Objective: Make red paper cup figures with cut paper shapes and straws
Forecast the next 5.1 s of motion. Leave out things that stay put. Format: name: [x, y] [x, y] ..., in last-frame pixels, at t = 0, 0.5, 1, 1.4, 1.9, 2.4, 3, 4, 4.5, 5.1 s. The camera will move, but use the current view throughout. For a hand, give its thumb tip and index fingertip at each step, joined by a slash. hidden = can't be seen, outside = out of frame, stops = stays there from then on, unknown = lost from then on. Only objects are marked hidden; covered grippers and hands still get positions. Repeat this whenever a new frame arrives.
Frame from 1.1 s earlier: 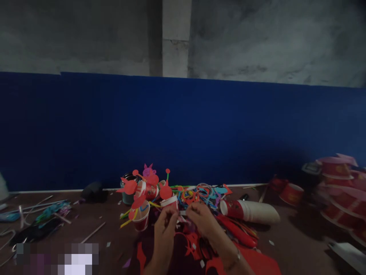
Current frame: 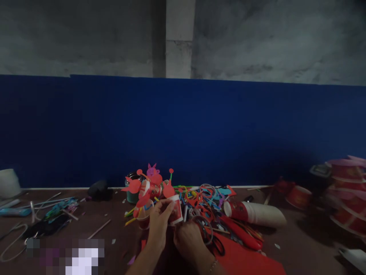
small red paper circle: hidden [183, 206] [182, 208] [183, 209] [184, 214] hidden hidden hidden hidden hidden
left hand: [175, 202]/[172, 203] [179, 205]/[176, 206] [183, 208]/[174, 205] [184, 209]/[181, 210] [187, 211]/[184, 218] [195, 222]/[191, 233] [195, 223]/[195, 235] [187, 220]/[186, 231] [186, 219]/[185, 230] [187, 220]/[187, 228]
right hand: [178, 231]/[176, 233] [187, 204]/[188, 214] [186, 209]/[184, 215] [185, 208]/[184, 216] [212, 204]/[211, 213] [214, 213]/[211, 218] [203, 200]/[201, 200] [195, 212]/[193, 215] [195, 211]/[191, 212] [192, 214]/[190, 219]

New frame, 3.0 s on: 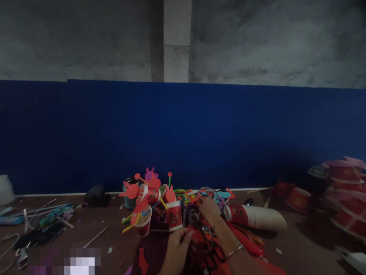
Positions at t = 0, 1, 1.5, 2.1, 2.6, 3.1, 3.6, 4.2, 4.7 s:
left hand: [194, 229]/[195, 241] [187, 225]/[186, 237] [185, 225]/[184, 236] [186, 226]/[186, 234] [186, 226]/[188, 231] [188, 228]/[188, 236] [188, 228]/[188, 237] [183, 224]/[182, 234] [180, 222]/[179, 227]
right hand: [202, 204]/[200, 204] [194, 217]/[192, 220] [195, 216]/[190, 218] [191, 219]/[189, 224] [188, 222]/[187, 228] [190, 225]/[187, 230] [191, 225]/[188, 230] [199, 222]/[195, 222] [190, 222]/[186, 226]

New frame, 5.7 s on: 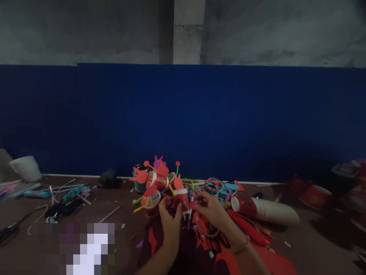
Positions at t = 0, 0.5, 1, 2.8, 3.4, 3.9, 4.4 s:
small red paper circle: [193, 205] [186, 195] [175, 188] stops
left hand: [179, 203]/[170, 198] [185, 206]/[173, 194] [186, 211]/[174, 193] [187, 210]/[178, 194] [189, 210]/[177, 193] stops
right hand: [196, 205]/[193, 201] [189, 196]/[188, 196] [177, 188]/[172, 185] [171, 187]/[168, 186] [172, 185]/[172, 180] unknown

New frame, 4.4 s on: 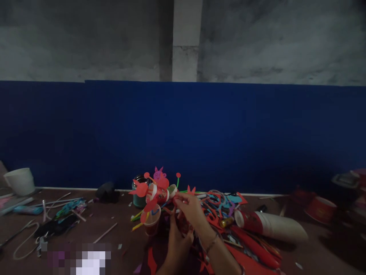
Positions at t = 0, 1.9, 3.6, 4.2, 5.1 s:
red paper cup figure with horned head and straw arms: [183, 221] [185, 230] [190, 232] [196, 238] [194, 235]
small red paper circle: [174, 199] [171, 204] [176, 209] [185, 215] [177, 211]
left hand: [193, 225]/[178, 205] [189, 221]/[178, 204] [177, 215]/[176, 211] [186, 218]/[188, 214] [182, 214]/[181, 212]
right hand: [175, 198]/[172, 194] [191, 211]/[188, 214] [193, 211]/[188, 209] [193, 216]/[185, 212] [190, 228]/[187, 212]

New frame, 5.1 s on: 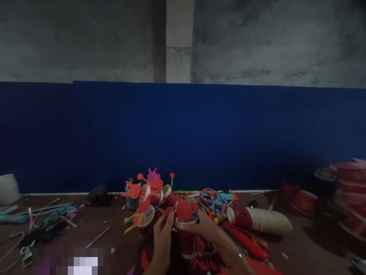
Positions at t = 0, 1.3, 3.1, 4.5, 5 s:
red paper cup figure with horned head and straw arms: [186, 234] [187, 233] [177, 211] stops
small red paper circle: [170, 211] [166, 211] [172, 177] stops
black-handled scissors: hidden hidden [213, 255] [212, 249] [213, 243]
left hand: [174, 214]/[174, 212] [177, 216]/[169, 202] [181, 219]/[177, 210] stops

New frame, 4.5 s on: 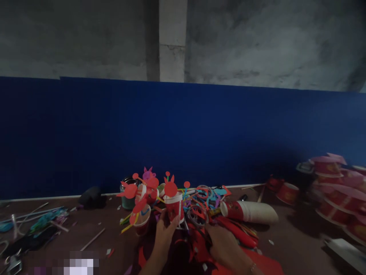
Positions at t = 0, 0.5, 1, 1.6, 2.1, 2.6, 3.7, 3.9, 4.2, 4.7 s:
red paper cup figure with horned head and straw arms: [174, 208] [176, 209] [179, 212] [180, 212] [178, 210] [177, 210] [156, 180] stops
small red paper circle: [168, 174] [168, 174] [161, 192] [161, 192] [158, 193] [158, 196] [136, 177] stops
black-handled scissors: [207, 241] [208, 235] [198, 235] [199, 236] [196, 236] [194, 226] hidden hidden [201, 238] [201, 238]
left hand: [178, 214]/[175, 208] [179, 216]/[175, 208] [181, 220]/[178, 209] [181, 220]/[178, 209] [180, 218]/[176, 208] [180, 219]/[172, 207] [176, 221]/[176, 215] [176, 220]/[176, 215] [173, 221]/[177, 222] [174, 225]/[177, 221]
right hand: [216, 243]/[203, 229] [212, 255]/[205, 241] [197, 251]/[193, 238] [195, 250]/[195, 247] [200, 247]/[193, 237] [190, 233]/[185, 223] [158, 182]/[164, 176] [159, 183]/[165, 175] [183, 193]/[181, 182] [225, 209]/[218, 196]

